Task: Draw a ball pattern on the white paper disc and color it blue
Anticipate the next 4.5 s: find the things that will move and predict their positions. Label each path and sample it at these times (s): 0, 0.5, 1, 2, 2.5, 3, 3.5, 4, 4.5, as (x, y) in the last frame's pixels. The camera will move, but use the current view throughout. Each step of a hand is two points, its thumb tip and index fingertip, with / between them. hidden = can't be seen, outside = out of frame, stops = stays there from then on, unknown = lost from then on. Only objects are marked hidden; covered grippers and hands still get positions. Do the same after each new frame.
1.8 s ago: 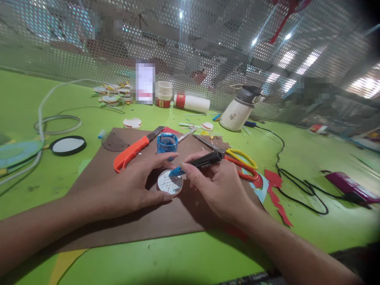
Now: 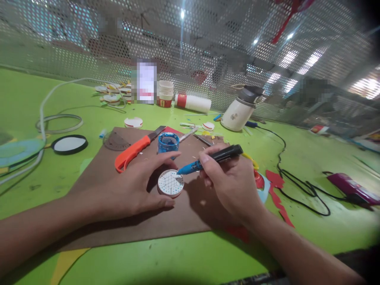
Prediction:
blue and black marker pen: (210, 160) (214, 161) (209, 121) (179, 132) (209, 128) (207, 157) (209, 160) (201, 165) (200, 166)
right hand: (194, 155)/(201, 164) (195, 155)/(198, 163) (195, 117)/(199, 126) (165, 134)/(175, 144) (201, 108)/(206, 131) (194, 146)/(203, 165) (194, 155)/(198, 165) (187, 159)/(193, 172) (184, 163)/(193, 173)

